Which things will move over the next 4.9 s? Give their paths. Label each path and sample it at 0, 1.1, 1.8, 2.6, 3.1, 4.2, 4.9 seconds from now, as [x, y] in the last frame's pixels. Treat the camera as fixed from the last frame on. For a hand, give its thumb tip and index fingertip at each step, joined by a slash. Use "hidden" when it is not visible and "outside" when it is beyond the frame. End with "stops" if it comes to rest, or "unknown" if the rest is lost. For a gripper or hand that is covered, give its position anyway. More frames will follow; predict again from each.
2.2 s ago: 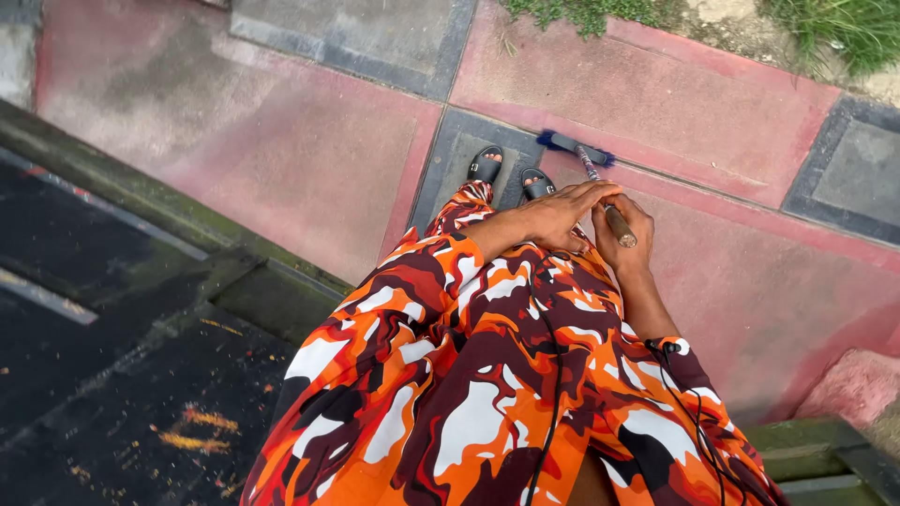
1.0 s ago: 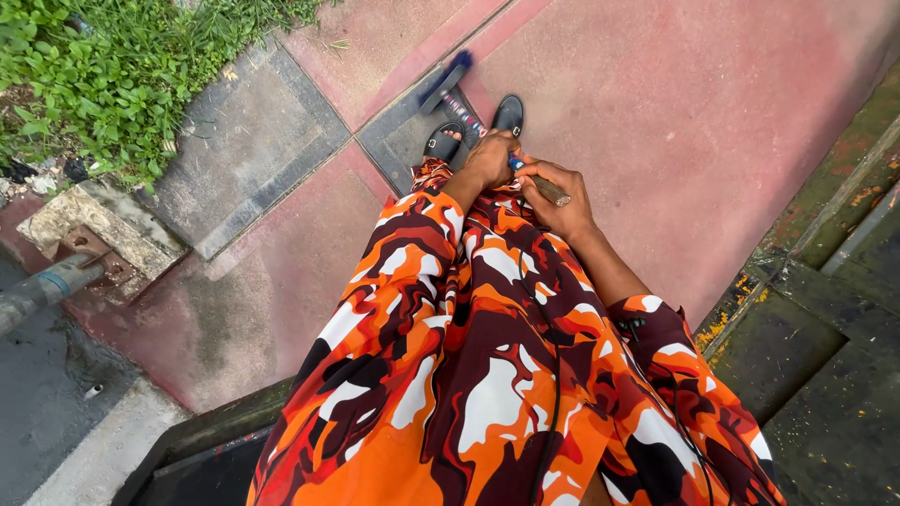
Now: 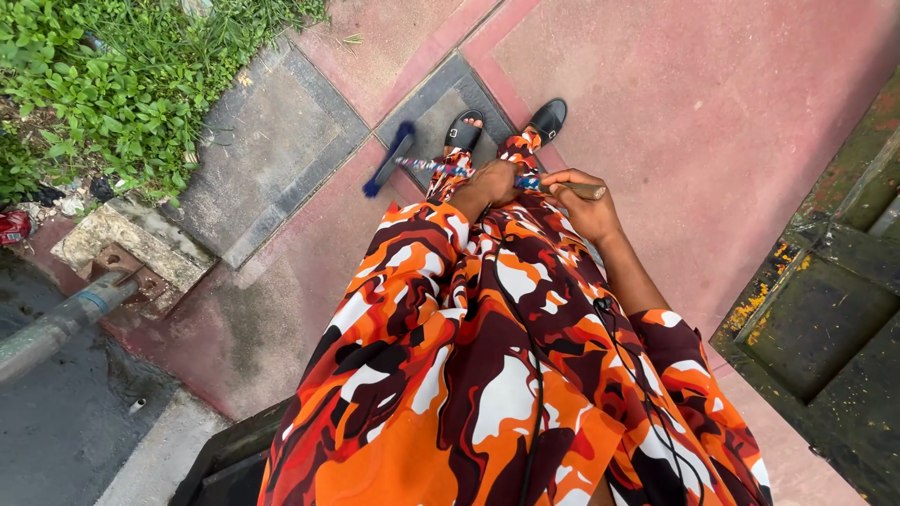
blue-bristled broom with patterned handle: [450, 169] [426, 184] [445, 145] [442, 141] [465, 120] [437, 228] [385, 216]
left hand: [522, 190]/[520, 179] [522, 199]/[511, 188] [502, 174]/[502, 163] [499, 170]/[504, 160] [539, 155]/[525, 154] [483, 242]/[471, 237] [439, 242]/[430, 236]
right hand: [556, 187]/[547, 184] [557, 182]/[546, 184] [521, 183]/[520, 175] [517, 187]/[514, 179] [542, 189]/[541, 182] [485, 286]/[484, 275] [414, 292]/[414, 282]

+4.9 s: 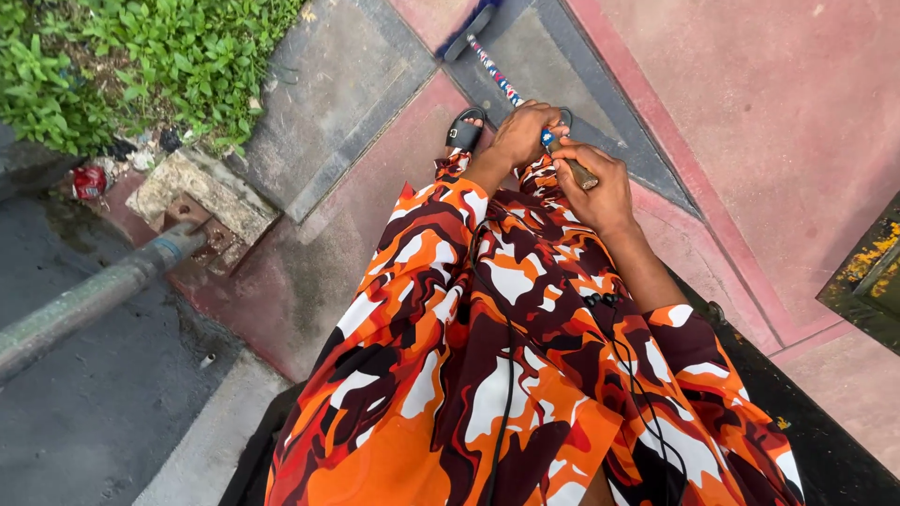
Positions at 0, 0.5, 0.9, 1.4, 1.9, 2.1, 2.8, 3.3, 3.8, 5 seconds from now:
blue-bristled broom with patterned handle: [509, 91] [463, 117] [449, 139] [479, 104] [423, 161] [450, 130] [413, 172] [421, 170] [426, 205] [344, 251]
left hand: [560, 135]/[550, 129] [549, 140]/[531, 144] [513, 178]/[510, 162] [554, 144]/[538, 142] [494, 186]/[492, 174] [532, 164]/[521, 156] [486, 193]/[488, 177] [487, 203]/[481, 194] [494, 225]/[486, 220] [397, 274]/[398, 267]
right hand: [557, 164]/[558, 152] [553, 167]/[549, 161] [512, 192]/[509, 180] [548, 181]/[547, 173] [510, 198]/[506, 194] [545, 182]/[539, 177] [501, 199]/[496, 194] [479, 227]/[478, 217] [493, 262]/[492, 256] [384, 315]/[384, 308]

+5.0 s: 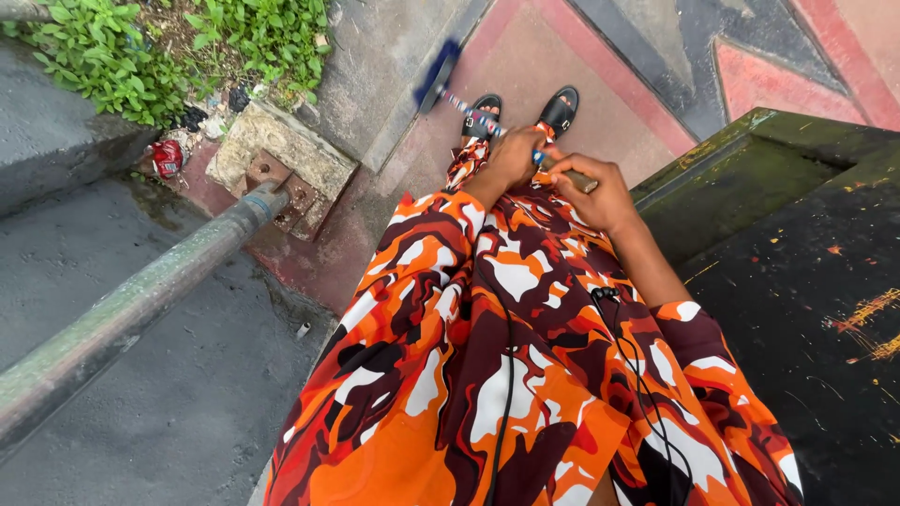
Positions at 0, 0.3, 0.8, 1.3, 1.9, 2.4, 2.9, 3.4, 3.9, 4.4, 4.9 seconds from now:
blue-bristled broom with patterned handle: [485, 122] [461, 148] [461, 139] [475, 122] [431, 169] [442, 160] [479, 160] [438, 230] [432, 210] [415, 231] [457, 197]
left hand: [535, 159]/[536, 149] [543, 166]/[535, 158] [525, 173]/[526, 160] [560, 148]/[544, 149] [509, 183]/[511, 165] [517, 177]/[505, 173] [551, 175]/[538, 176] [507, 228]/[502, 218] [485, 222]/[488, 213] [479, 245]/[478, 232] [498, 227]/[501, 216]
right hand: [560, 176]/[558, 168] [567, 178]/[560, 177] [536, 192]/[535, 184] [560, 184]/[560, 177] [532, 182]/[528, 180] [506, 209]/[506, 199] [550, 227]/[548, 220] [530, 236]/[526, 236] [490, 259]/[490, 252] [487, 276]/[489, 271] [494, 287]/[498, 276]

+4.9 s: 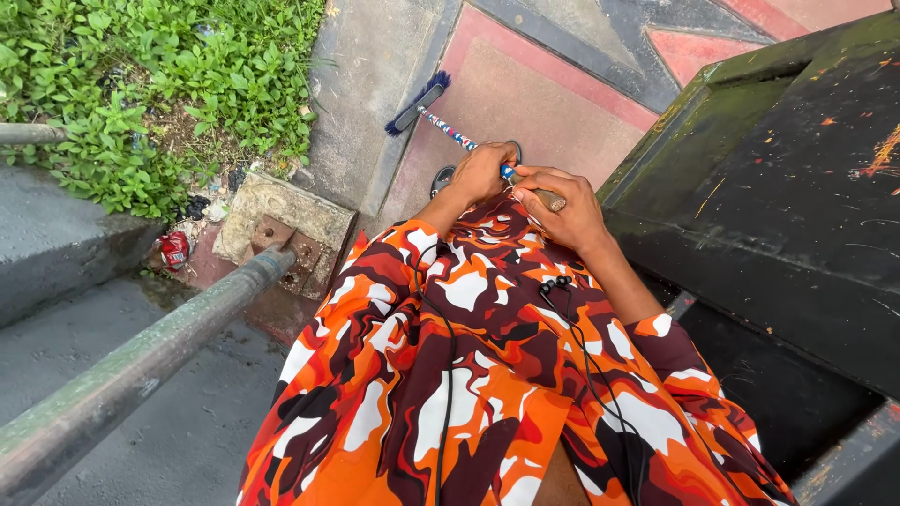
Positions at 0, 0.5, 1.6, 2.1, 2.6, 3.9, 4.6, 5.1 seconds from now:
blue-bristled broom with patterned handle: [463, 141] [535, 41] outside outside outside outside outside outside
left hand: [507, 179]/[507, 166] [580, 87]/[577, 75] [634, 28]/[629, 15] [613, 58]/[616, 38] [658, 65]/[651, 53] [507, 44]/[518, 36] [500, 16]/[514, 15] [578, 33]/[574, 21]
right hand: [520, 196]/[521, 187] [615, 80]/[612, 70] outside outside/[684, 6] [699, 6]/[707, 4] [556, 13]/[561, 10] outside outside

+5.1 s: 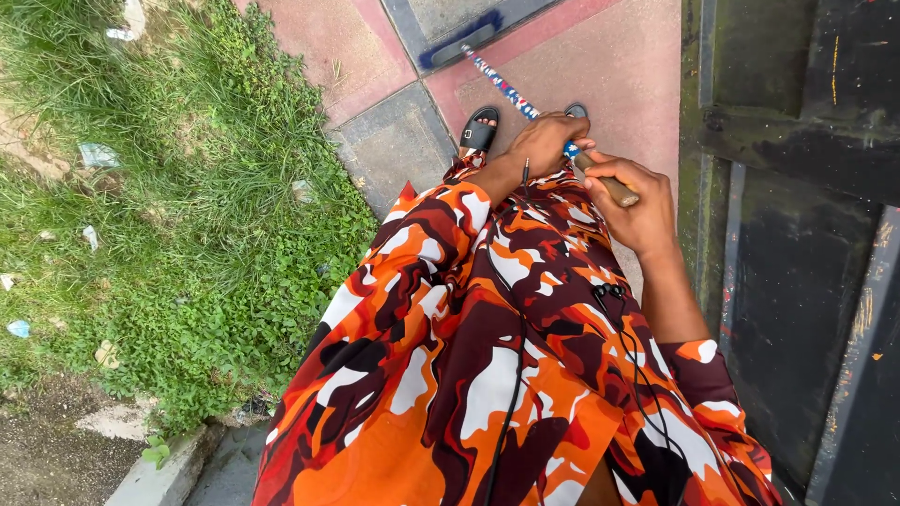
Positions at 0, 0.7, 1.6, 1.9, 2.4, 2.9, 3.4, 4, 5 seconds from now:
blue-bristled broom with patterned handle: [519, 101] [486, 119] [481, 104] [452, 118] [486, 108] [430, 152] [464, 93] [429, 159] outside
left hand: [586, 144]/[573, 140] [556, 152]/[554, 141] [562, 137]/[550, 126] [495, 152]/[503, 140] [569, 138]/[553, 134] [487, 171]/[492, 160] [542, 125]/[526, 121] [499, 170]/[501, 158] [684, 44]/[711, 2]
right hand: [590, 180]/[593, 168] [578, 179]/[574, 169] [563, 167]/[561, 154] [518, 170]/[517, 158] [575, 167]/[573, 155] [515, 184]/[511, 175] [539, 164]/[536, 152] [532, 167]/[526, 164] [711, 32]/[722, 32]

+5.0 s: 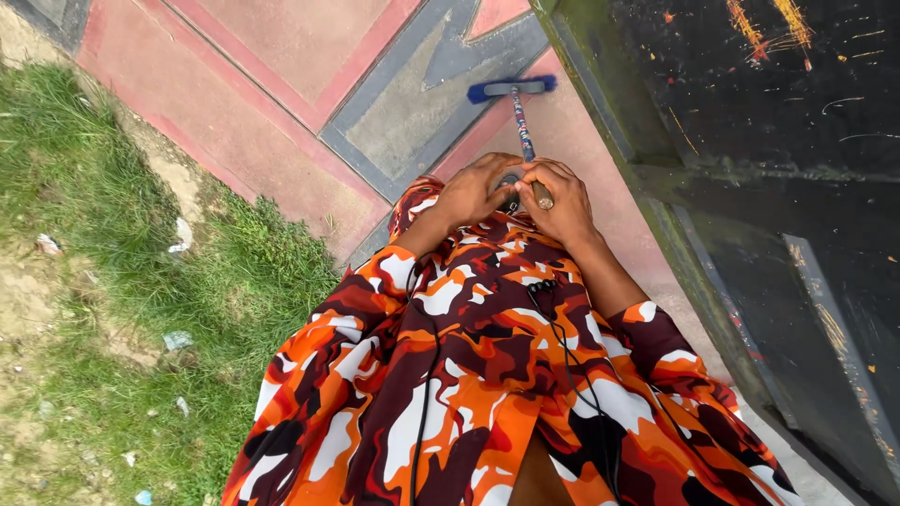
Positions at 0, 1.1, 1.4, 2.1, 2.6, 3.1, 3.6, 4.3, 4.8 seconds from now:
blue-bristled broom with patterned handle: [526, 143] [392, 8] [428, 85] [416, 153] [446, 148] [409, 126] [465, 169] [474, 215] [474, 180]
left hand: [512, 192]/[519, 160] [392, 97]/[360, 87] [389, 120]/[365, 118] [366, 214]/[340, 213] [387, 171]/[369, 169] [337, 137]/[311, 130] [418, 156]/[401, 150] [436, 211]/[436, 205] [418, 229]/[414, 220]
right hand: [519, 186]/[528, 183] [361, 64]/[380, 63] [381, 105]/[392, 109] [353, 156]/[373, 167] [392, 141]/[402, 149] [347, 112]/[364, 124] [417, 133]/[427, 142] [421, 180]/[433, 179] [414, 152]/[425, 166]

